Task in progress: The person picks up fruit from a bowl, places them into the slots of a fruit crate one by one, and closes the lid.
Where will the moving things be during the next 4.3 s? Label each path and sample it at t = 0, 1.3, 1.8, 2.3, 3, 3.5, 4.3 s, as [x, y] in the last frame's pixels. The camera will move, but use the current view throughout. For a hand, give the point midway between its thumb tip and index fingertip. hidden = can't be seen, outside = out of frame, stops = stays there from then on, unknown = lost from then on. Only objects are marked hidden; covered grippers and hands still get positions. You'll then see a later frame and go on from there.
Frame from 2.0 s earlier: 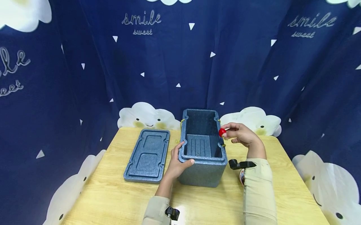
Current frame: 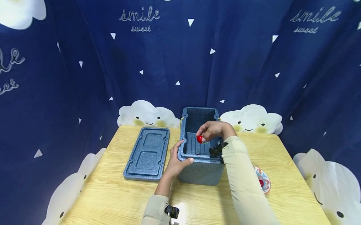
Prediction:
red cherry: [200, 139] [190, 140] stops
right hand: [202, 139] [213, 140] [226, 145] [234, 152] [249, 163] [254, 170] [255, 177]

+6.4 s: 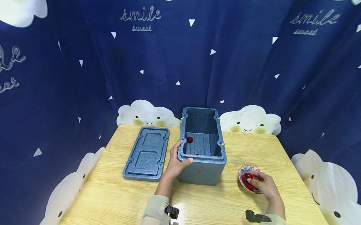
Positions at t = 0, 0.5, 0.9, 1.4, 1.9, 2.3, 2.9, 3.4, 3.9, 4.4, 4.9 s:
dark red cherry: [249, 176] [246, 166] [239, 161] [241, 155] [236, 147] [231, 140] [223, 133] [215, 132] [209, 131] [205, 133] [203, 135]
right hand: [250, 176] [247, 166] [241, 163] [243, 157] [237, 148] [233, 142] [225, 135] [216, 133] [210, 133] [207, 135] [205, 136]

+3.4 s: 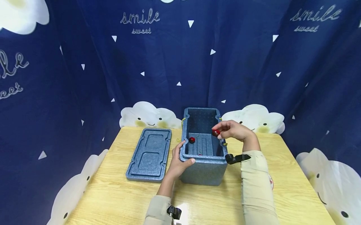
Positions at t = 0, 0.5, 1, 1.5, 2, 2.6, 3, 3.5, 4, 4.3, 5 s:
dark red cherry: [216, 132] [210, 131] [206, 133] [204, 135] [207, 154] stops
right hand: [217, 133] [212, 133] [209, 135] [207, 136] [208, 135] [217, 133] [224, 137] [231, 145] [241, 152] [245, 158] [253, 169]

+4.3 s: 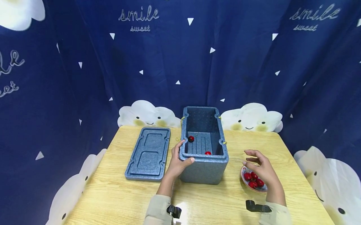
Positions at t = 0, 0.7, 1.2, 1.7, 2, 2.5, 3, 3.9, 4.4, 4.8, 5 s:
red cherry: [248, 176] [248, 176] [248, 176] [248, 176] [248, 176] [248, 176] [247, 173] [254, 168] [254, 161] [251, 156] [249, 154]
right hand: [245, 156] [253, 168] [252, 174] [251, 175] [250, 175] [249, 175] [249, 175] [255, 168] [255, 161] [253, 157] [250, 154]

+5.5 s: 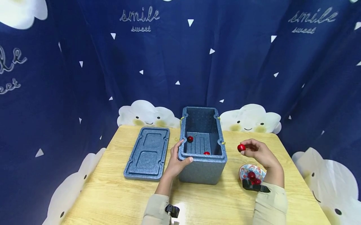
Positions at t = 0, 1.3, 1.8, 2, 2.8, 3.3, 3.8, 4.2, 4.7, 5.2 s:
red cherry: [241, 148] [221, 132] [212, 133] [209, 135] [199, 138] hidden hidden hidden hidden hidden
right hand: [242, 149] [223, 133] [213, 133] [210, 135] [201, 139] [206, 139] [215, 140] [223, 145] [233, 154] [244, 163]

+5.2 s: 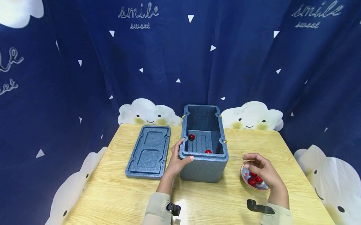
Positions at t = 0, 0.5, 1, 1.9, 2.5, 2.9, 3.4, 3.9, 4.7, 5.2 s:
red cherry: [252, 181] [252, 181] [252, 181] [252, 181] [247, 179] [247, 178] [246, 176] [246, 174] [249, 171] [249, 164]
right hand: [246, 161] [257, 166] [256, 171] [249, 174] [248, 175] [248, 174] [248, 175] [249, 174] [250, 171] [250, 164]

